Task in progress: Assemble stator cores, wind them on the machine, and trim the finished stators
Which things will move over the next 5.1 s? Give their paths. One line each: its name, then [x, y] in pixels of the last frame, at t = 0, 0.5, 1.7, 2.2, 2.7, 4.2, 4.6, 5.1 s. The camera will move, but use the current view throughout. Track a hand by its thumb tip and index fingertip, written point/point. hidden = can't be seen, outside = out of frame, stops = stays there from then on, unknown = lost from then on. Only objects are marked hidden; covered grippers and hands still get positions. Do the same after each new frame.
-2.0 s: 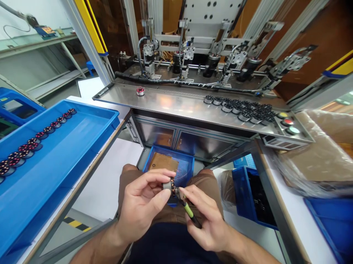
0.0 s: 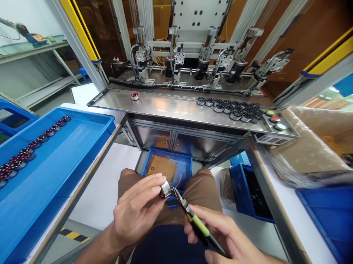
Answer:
metal stator with red windings: [165, 189] [164, 192] [53, 181] hidden hidden hidden hidden hidden
metal stator with red windings: [135, 96] [135, 96] [135, 96] [135, 96] [135, 96] [153, 176] [182, 208] [173, 198]
green and black cutting pliers: [196, 221] [193, 220] [171, 99] hidden hidden [169, 104] stops
left hand: [161, 197]/[162, 189] [160, 199]/[161, 190] [56, 183]/[46, 169] [56, 147]/[48, 144] [64, 149]/[59, 147] [149, 183]/[131, 163] [187, 224]/[170, 183] [175, 206]/[163, 180]
right hand: [209, 254]/[191, 208] [204, 251]/[187, 206] [172, 104]/[172, 95] unknown

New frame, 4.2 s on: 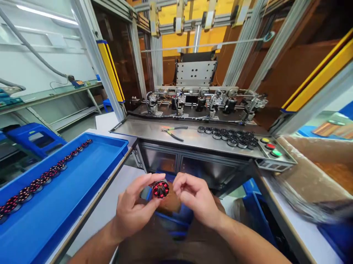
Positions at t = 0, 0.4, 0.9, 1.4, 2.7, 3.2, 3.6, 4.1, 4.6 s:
metal stator with red windings: [161, 190] [183, 217] [176, 212] [179, 218] [179, 213] [181, 224] [181, 226] [178, 222] [181, 228]
left hand: [157, 197]/[148, 176] [187, 232]/[173, 192] [178, 222]/[168, 192] [182, 232]/[177, 196] [188, 240]/[183, 203] [184, 233]/[183, 211] [185, 234]/[185, 212] [185, 236]/[182, 209] [187, 239]/[185, 212]
right hand: [175, 185]/[175, 188] [222, 248]/[224, 251] [181, 246]/[178, 244] [190, 218]/[195, 232] [193, 226]/[197, 233] [195, 214]/[195, 223] [195, 223]/[195, 217] [193, 228]/[193, 229] [198, 224]/[198, 233]

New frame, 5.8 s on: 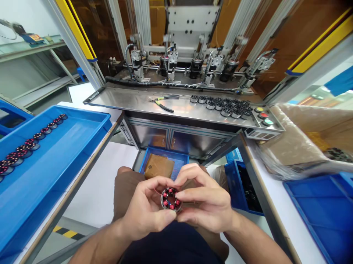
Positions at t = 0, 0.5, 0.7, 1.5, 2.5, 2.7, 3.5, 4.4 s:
metal stator with red windings: [171, 199] [174, 196] [173, 193] [177, 181] [178, 188] [178, 188] [174, 192] [180, 194]
left hand: [179, 217]/[180, 191] [182, 216]/[177, 185] [182, 209]/[172, 182] [168, 190]/[177, 174] [181, 203]/[168, 184] [180, 206]/[162, 186] [168, 208]/[156, 194] [176, 199]/[176, 188]
right hand: [182, 223]/[177, 199] [193, 204]/[189, 203] [194, 197]/[189, 196] [191, 185]/[188, 191] [193, 188]/[191, 196] [188, 182]/[188, 196] [184, 182]/[183, 193] [191, 210]/[190, 187]

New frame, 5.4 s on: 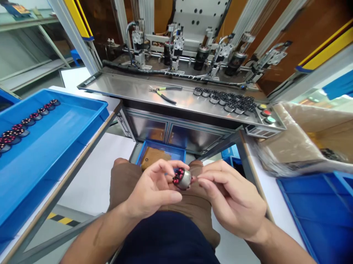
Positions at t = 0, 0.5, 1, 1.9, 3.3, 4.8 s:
metal stator with red windings: [182, 179] [177, 172] [183, 181] [180, 168] [178, 178] [129, 157]
left hand: [181, 197]/[173, 176] [176, 187]/[178, 170] [181, 182]/[192, 179] [179, 183]/[177, 161] [180, 191]/[183, 170] [126, 158]/[127, 152]
right hand: [202, 181]/[198, 184] [200, 178]/[196, 184] [204, 181]/[200, 188] [189, 186]/[188, 197] [193, 183]/[194, 189] [159, 98]/[163, 84]

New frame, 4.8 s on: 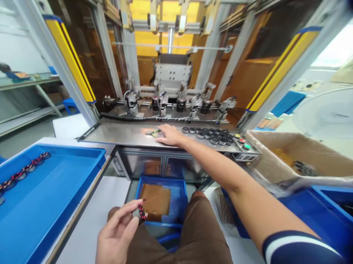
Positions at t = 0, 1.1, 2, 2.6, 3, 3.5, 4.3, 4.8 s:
metal stator with red windings: [138, 213] [163, 212] [179, 226] [177, 233] [178, 233] [180, 236] [175, 230] [174, 230]
green and black cutting pliers: [155, 133] [201, 235] [203, 256] [200, 258] [199, 253] [199, 252] [213, 247] outside
left hand: [136, 215]/[136, 207] [168, 218]/[164, 201] [182, 236]/[178, 215] [174, 236]/[176, 227] [176, 238]/[179, 228] [179, 243]/[182, 232] [172, 241]/[175, 224] [167, 241]/[176, 230]
right hand: [156, 140]/[157, 128] [200, 252]/[193, 218] outside/[192, 237] outside/[187, 234] outside/[188, 234] outside/[189, 231] outside/[202, 230] outside/[209, 247]

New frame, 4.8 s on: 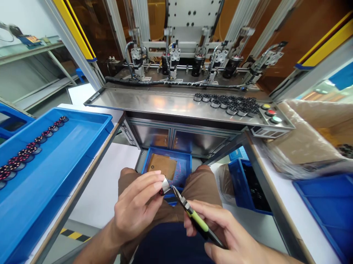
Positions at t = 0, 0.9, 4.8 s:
green and black cutting pliers: [196, 218] [191, 211] hidden
left hand: [158, 193]/[164, 185] [159, 195]/[159, 182] outside
right hand: [214, 247]/[196, 204] [199, 238]/[179, 213] unknown

